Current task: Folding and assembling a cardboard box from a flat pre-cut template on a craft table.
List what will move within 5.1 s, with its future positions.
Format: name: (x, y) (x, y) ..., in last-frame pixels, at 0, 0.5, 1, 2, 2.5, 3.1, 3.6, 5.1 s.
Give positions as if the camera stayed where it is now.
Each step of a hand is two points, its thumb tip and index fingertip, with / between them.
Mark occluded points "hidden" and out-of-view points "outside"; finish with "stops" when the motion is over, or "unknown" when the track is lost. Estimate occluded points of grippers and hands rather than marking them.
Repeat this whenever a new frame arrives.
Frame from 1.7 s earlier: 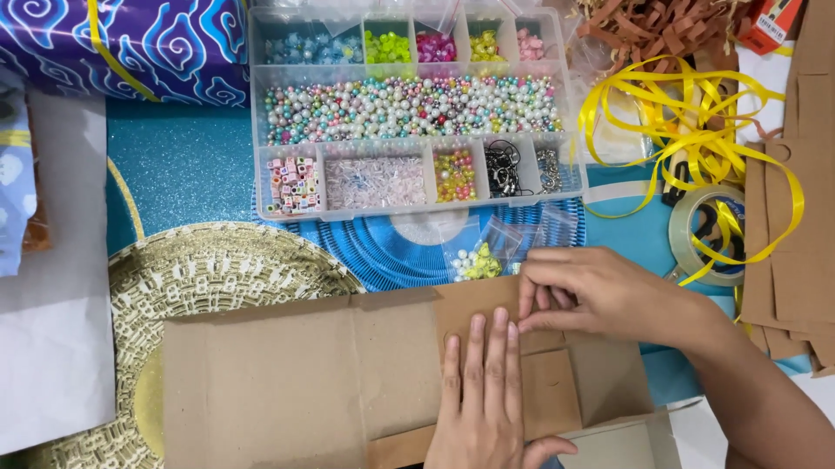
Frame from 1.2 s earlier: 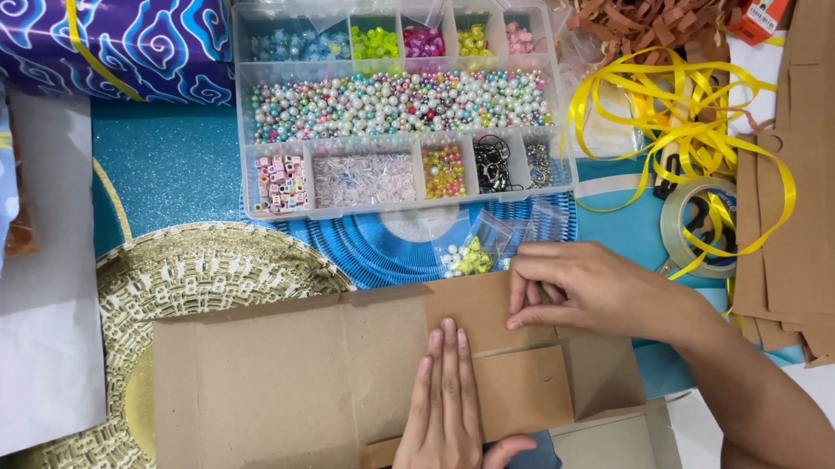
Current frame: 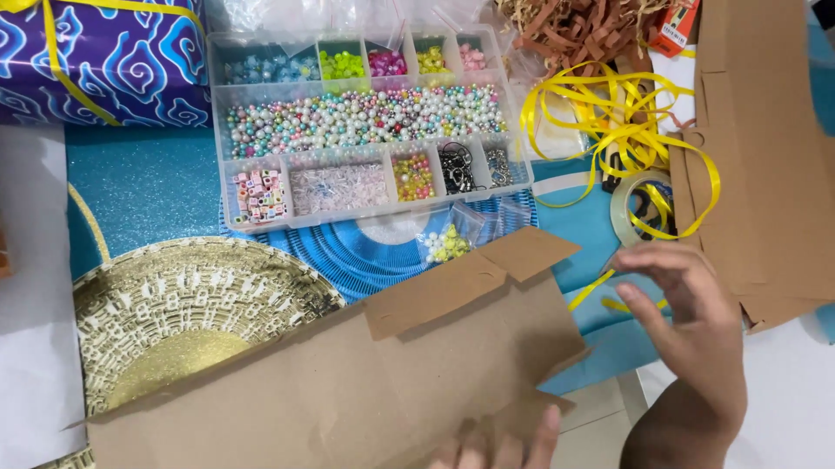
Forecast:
brown cardboard box template: (359, 384) (375, 367) (392, 384) (390, 383) (393, 375) (390, 373) stops
left hand: (540, 434)/(550, 405) (538, 432)/(511, 394) (516, 430)/(480, 334) (463, 458)/(422, 372) (486, 466)/(441, 365) (486, 461)/(444, 364) (485, 463)/(443, 363) (487, 456)/(444, 360)
right hand: (624, 285)/(627, 262) (661, 411)/(591, 387) (563, 368)/(532, 351) (578, 321)/(591, 273) (589, 330)/(603, 273) (578, 378)/(554, 312) (560, 303)/(565, 229) (581, 364)/(542, 281)

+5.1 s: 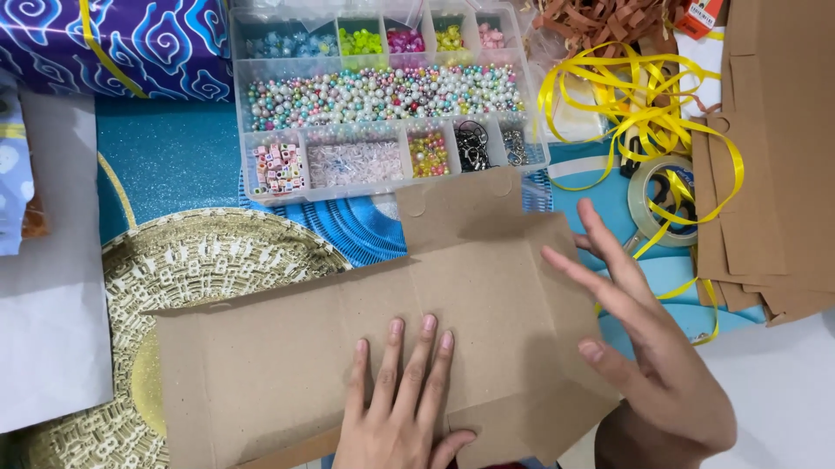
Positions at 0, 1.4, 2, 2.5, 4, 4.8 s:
brown cardboard box template: (389, 345) (386, 347) (383, 343) (382, 339) (404, 332) (416, 329)
left hand: (488, 431)/(448, 335) (477, 427)/(452, 332) (436, 419)/(382, 340) (432, 409)/(385, 338) outside/(436, 401) (433, 391)/(402, 263)
right hand: (585, 336)/(549, 255) (537, 440)/(512, 362) (453, 343)/(484, 254) (456, 376)/(471, 263) (488, 312)/(493, 244) (492, 316)/(494, 249)

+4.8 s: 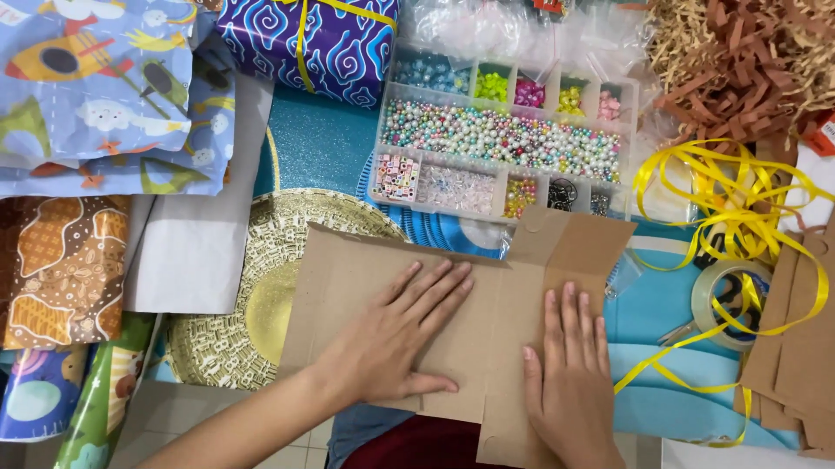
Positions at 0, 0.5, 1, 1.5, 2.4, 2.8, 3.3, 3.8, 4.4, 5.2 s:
brown cardboard box template: (463, 336) (466, 323) (460, 325) (469, 327) (465, 326) (461, 328) (462, 332) (462, 332) (465, 327) (504, 337)
left hand: (463, 390)/(471, 281) (452, 363)/(432, 270) (397, 337)/(326, 265) (393, 330)/(335, 263) (413, 306)/(359, 232) (408, 318)/(353, 230) (413, 331)/(354, 239) (369, 355)/(341, 306) (351, 345)/(335, 312) (464, 427)/(484, 374)
right hand: (529, 348)/(550, 293) (529, 349)/(551, 293) (530, 353)/(552, 297) (531, 352)/(553, 295) (529, 350)/(550, 294) (527, 353)/(547, 294) (526, 352)/(548, 294) (526, 351)/(548, 296) (440, 369)/(441, 281) (461, 351)/(451, 300)

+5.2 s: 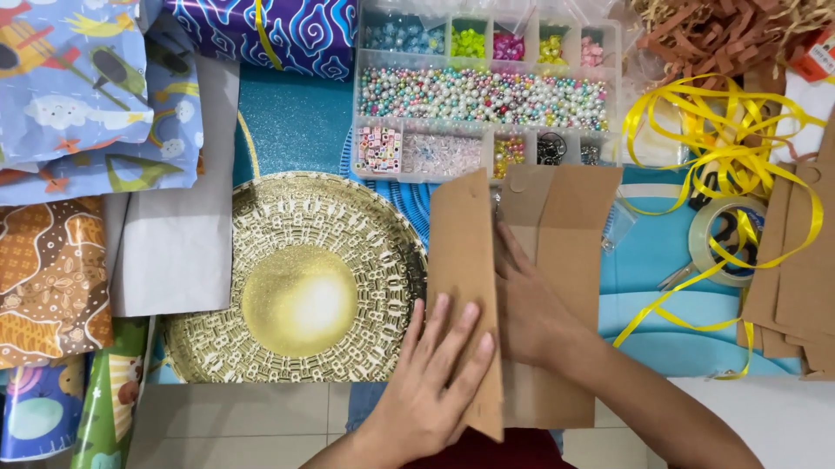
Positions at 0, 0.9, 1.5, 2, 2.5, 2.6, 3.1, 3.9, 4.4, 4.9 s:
brown cardboard box template: (502, 300) (521, 301) (518, 306) (516, 307) (514, 309) (513, 307) (512, 304) (516, 304) (457, 289) (460, 280)
left hand: (471, 391)/(485, 337) (518, 396)/(561, 342) (544, 370)/(532, 289) (530, 360)/(463, 256) (527, 353)/(456, 255) (535, 364)/(455, 254) (537, 372)/(460, 254) (514, 411)/(508, 301) (344, 366)/(285, 312) (441, 446)/(439, 421)
right hand: (461, 319)/(446, 269) (568, 305)/(565, 269) (538, 312)/(540, 312) (516, 336)/(511, 309) (465, 323)/(459, 236) (474, 337)/(467, 251) (507, 377)/(509, 290) (552, 348)/(590, 284) (628, 324)/(641, 279) (643, 305)/(676, 269)

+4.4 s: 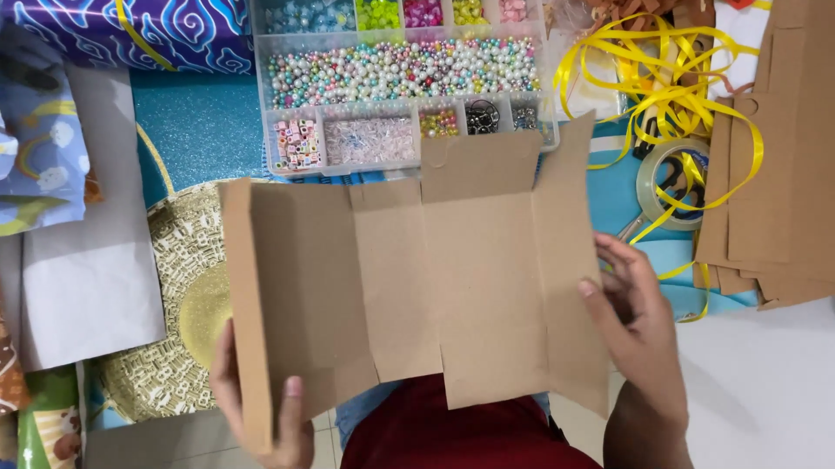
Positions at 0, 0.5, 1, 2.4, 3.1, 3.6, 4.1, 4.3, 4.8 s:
left hand: (297, 380)/(224, 334) (408, 444)/(403, 418) (529, 417)/(515, 320) (510, 343)/(522, 337) (512, 343)/(521, 339) stops
right hand: (583, 287)/(592, 239) (597, 265)/(626, 223) (624, 342)/(612, 338) (630, 179)/(603, 140) (595, 186)/(554, 175) (596, 160)/(552, 144) (561, 165)/(546, 147) (579, 175)/(528, 161) (529, 222)/(508, 213)

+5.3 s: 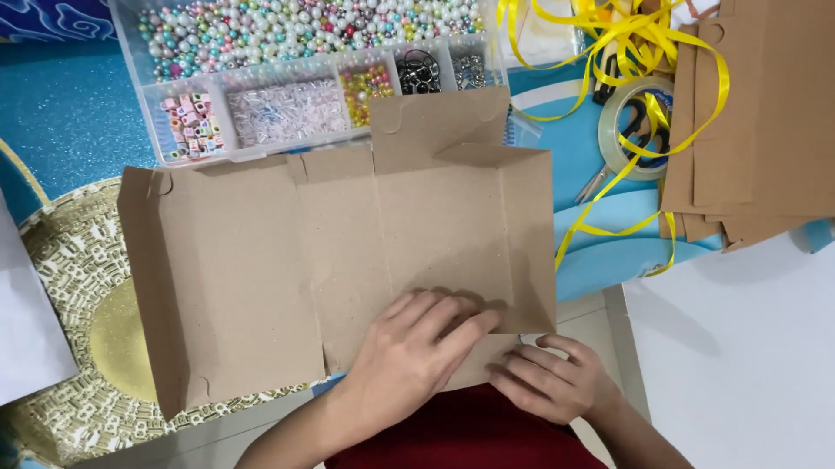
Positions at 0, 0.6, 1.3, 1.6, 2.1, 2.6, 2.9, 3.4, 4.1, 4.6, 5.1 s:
brown cardboard box template: (350, 261) (352, 256) (343, 254) (347, 254) (345, 256) (346, 258) (347, 260) (343, 260) (344, 270) (337, 274) (334, 268)
left hand: (472, 319)/(498, 314) (489, 337)/(508, 329) (481, 342)/(518, 323) (503, 330)/(501, 325) (486, 330)/(511, 320) (479, 331)/(507, 318) (504, 336)/(503, 337) (502, 377)/(493, 333) (426, 380)/(422, 358) (329, 408)/(310, 375) (326, 375)/(315, 373)
right hand: (493, 377)/(496, 377) (518, 355)/(524, 369) (512, 351)/(518, 364) (511, 351)/(519, 364) (510, 349)/(516, 364) (510, 346)/(513, 364) (516, 343)/(520, 357) (530, 330)/(532, 320) (519, 341)/(521, 332) (481, 345)/(493, 348) (434, 343)/(437, 342)

